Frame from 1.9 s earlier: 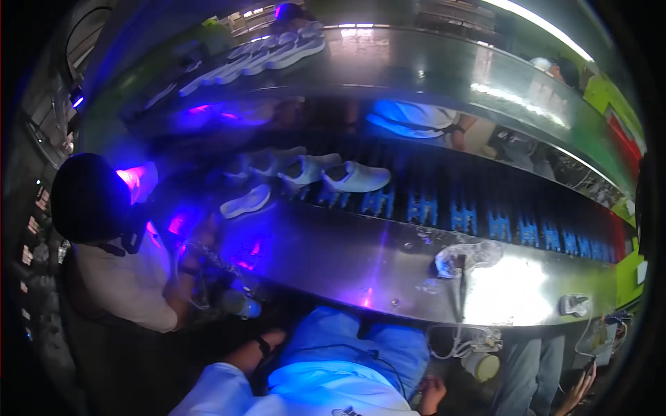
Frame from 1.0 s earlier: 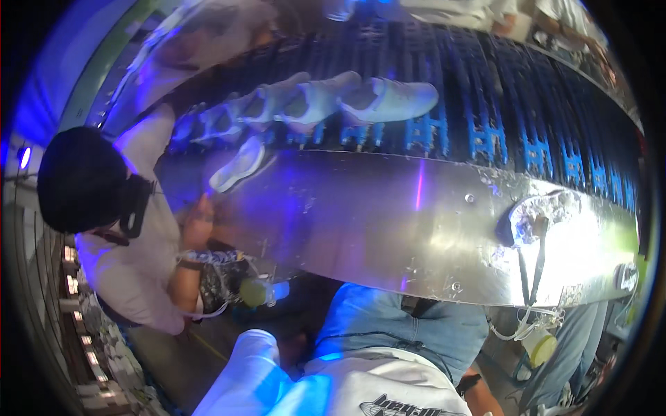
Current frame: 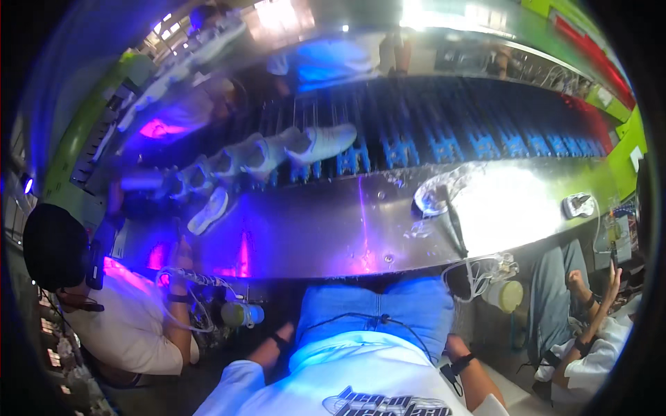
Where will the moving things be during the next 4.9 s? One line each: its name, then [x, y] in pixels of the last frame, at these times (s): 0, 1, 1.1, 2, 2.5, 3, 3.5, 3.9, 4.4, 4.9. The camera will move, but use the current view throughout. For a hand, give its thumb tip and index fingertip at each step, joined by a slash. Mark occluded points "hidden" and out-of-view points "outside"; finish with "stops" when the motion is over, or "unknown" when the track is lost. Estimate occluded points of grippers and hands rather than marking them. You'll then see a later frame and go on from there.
black glue brush with tube: [454, 220] [455, 216] [453, 216] [466, 206] [487, 228] [474, 250] [458, 261] [455, 269] [462, 239] [475, 239]
white sneaker: [321, 142] [321, 142] [321, 142] [321, 142] [334, 149] [320, 240] [343, 190] [336, 213] [334, 189] [344, 209]
left hand: [297, 323]/[299, 325] [330, 291]/[328, 282] [331, 292]/[328, 284] [318, 188]/[315, 169] [335, 150]/[325, 134] [325, 255]/[307, 217] [355, 191]/[340, 167] [345, 217]/[336, 191] [345, 193]/[335, 174] [353, 221]/[344, 196]
right hand: [438, 338]/[435, 338] [449, 245]/[462, 229] [449, 242]/[462, 227] [461, 226]/[458, 227] [475, 255]/[473, 250] [461, 279]/[460, 271] [446, 291]/[446, 280] [444, 297]/[445, 287] [460, 278]/[465, 254] [470, 278]/[474, 254]

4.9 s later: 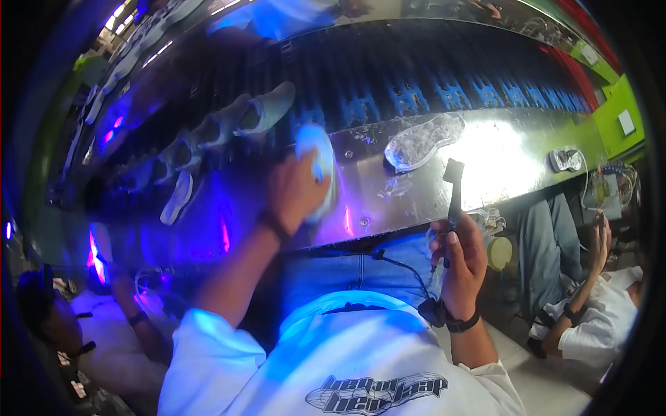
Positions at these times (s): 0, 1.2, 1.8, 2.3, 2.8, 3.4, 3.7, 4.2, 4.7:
black glue brush with tube: [455, 193] [441, 198] [450, 207] [449, 209] [440, 205] [446, 208] [442, 197] [438, 201] [444, 210]
white sneaker: [315, 168] [348, 208] [332, 209] [318, 205] [313, 204] [334, 203] [341, 148] [330, 145] [338, 155]
left hand: [325, 180]/[313, 155] [354, 231]/[349, 197] [339, 217]/[335, 183] [328, 211]/[320, 180] [324, 215]/[315, 181] [347, 217]/[338, 185] [354, 148]/[342, 125] [345, 146]/[333, 125] [352, 161]/[340, 136]
right hand: [452, 234]/[455, 208] [442, 233]/[442, 212] [448, 240]/[449, 219] [448, 245]/[449, 221] [441, 243]/[441, 219] [445, 248]/[447, 222] [442, 243]/[444, 216] [439, 244]/[439, 219] [445, 250]/[445, 224]

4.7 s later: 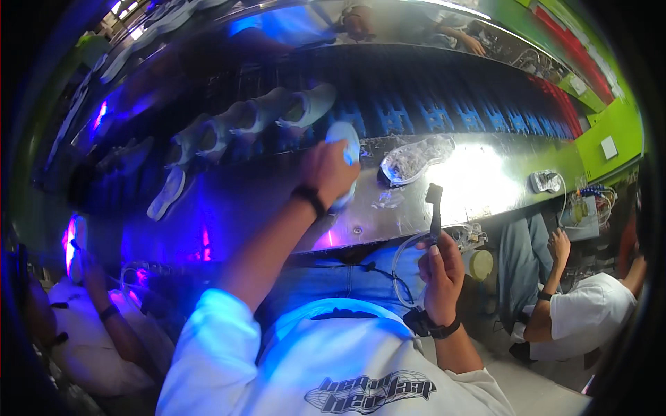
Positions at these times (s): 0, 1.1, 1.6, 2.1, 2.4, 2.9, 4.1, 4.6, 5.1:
black glue brush with tube: [435, 215] [452, 232] [450, 219] [466, 219] [464, 215] [383, 228] [345, 234] [337, 257] [331, 261]
white sneaker: [342, 163] [337, 158] [345, 165] [343, 149] [305, 175] [290, 209] [293, 270] [288, 274] [286, 275]
left hand: [355, 169]/[346, 146] [348, 166]/[338, 145] [354, 177]/[349, 155] [346, 146]/[333, 126] [276, 174]/[288, 158] [314, 239]/[293, 197] [309, 284]/[297, 270] [306, 284]/[291, 269] [300, 281]/[287, 267]
right hand: [435, 249]/[435, 228] [447, 271]/[450, 247] [444, 258]/[448, 234] [457, 262]/[462, 237] [460, 254]/[462, 230] [391, 244]/[392, 236] [355, 246]/[355, 241] [349, 267]/[348, 263] [346, 272]/[347, 269]

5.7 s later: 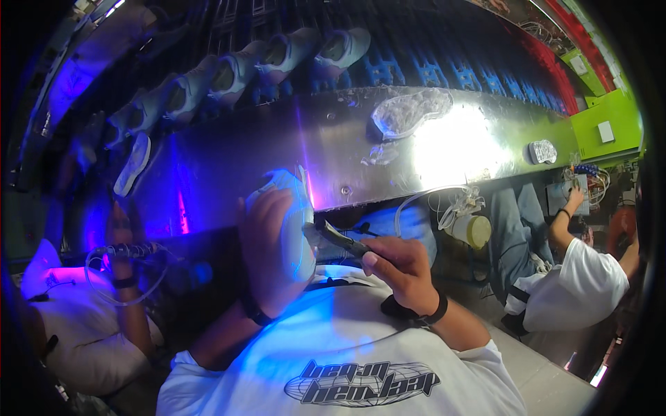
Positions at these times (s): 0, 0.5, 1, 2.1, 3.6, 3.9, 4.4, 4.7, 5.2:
black glue brush with tube: [341, 241] [376, 221] [364, 170] [350, 176] [372, 234] [375, 216] [385, 193] [388, 187] [406, 195]
white sneaker: [285, 229] [319, 199] [308, 163] [270, 137] [282, 190] [289, 195] [302, 200] [304, 204] [301, 212]
left hand: [310, 239]/[297, 198] [316, 210]/[315, 163] [310, 187]/[312, 135] [283, 182]/[259, 118] [259, 183]/[262, 149] [258, 177]/[271, 163] [280, 242]/[267, 173] [285, 239]/[289, 193] [269, 220]/[310, 229]
right hand: [365, 257]/[355, 248] [396, 245]/[393, 226] [392, 186]/[386, 166] [364, 193]/[358, 183] [408, 251]/[405, 229] [422, 235]/[420, 214] [441, 204]/[439, 180] [444, 199]/[445, 168] [460, 204]/[458, 174]

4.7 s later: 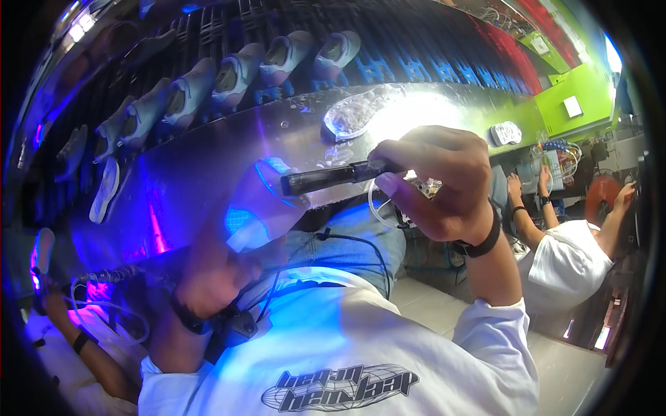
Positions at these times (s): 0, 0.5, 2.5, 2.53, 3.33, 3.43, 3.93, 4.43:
black glue brush with tube: [331, 178] [346, 183] [359, 202] [370, 192] [447, 175] [448, 176] [421, 188] [317, 196]
white sneaker: [264, 204] [264, 212] [298, 185] [304, 174] [420, 53] stops
white sneaker: [284, 57] [284, 57] [284, 57] [284, 57] [289, 69] [289, 70] [292, 75] [209, 201]
left hand: [249, 237]/[251, 197] [235, 223]/[274, 228] [247, 167]/[294, 171] [257, 158]/[302, 160] [393, 49]/[387, 34] [356, 49]/[350, 31] [271, 60]/[277, 61] [251, 223]/[217, 170]
right hand: [386, 183]/[382, 153] [400, 185]/[394, 157] [392, 210]/[392, 194] [400, 204]/[399, 189] [443, 194]/[441, 189] [444, 197]/[442, 193] [425, 220]/[421, 203] [337, 215]/[339, 208]

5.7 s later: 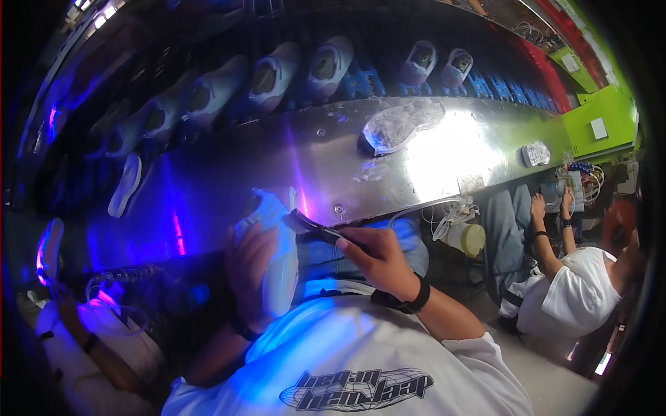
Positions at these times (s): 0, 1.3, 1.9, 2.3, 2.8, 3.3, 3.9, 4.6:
black glue brush with tube: [321, 231] [348, 218] [314, 192] [315, 201] [336, 180] [367, 196] [378, 252] [383, 265]
white sneaker: [271, 252] [296, 203] [264, 170] [255, 162] [279, 224] [307, 258] [312, 258] [300, 235]
left hand: [292, 262]/[274, 242] [295, 217]/[292, 171] [286, 205]/[277, 162] [270, 210]/[256, 154] [285, 253]/[263, 172] [311, 302]/[290, 189] [316, 303]/[297, 195] [284, 248]/[271, 179]
right hand: [338, 243]/[338, 239] [384, 232]/[381, 209] [337, 206]/[330, 191] [336, 214]/[333, 202] [358, 202]/[346, 195] [390, 224]/[383, 214] [407, 264]/[405, 242] [418, 280]/[411, 259]

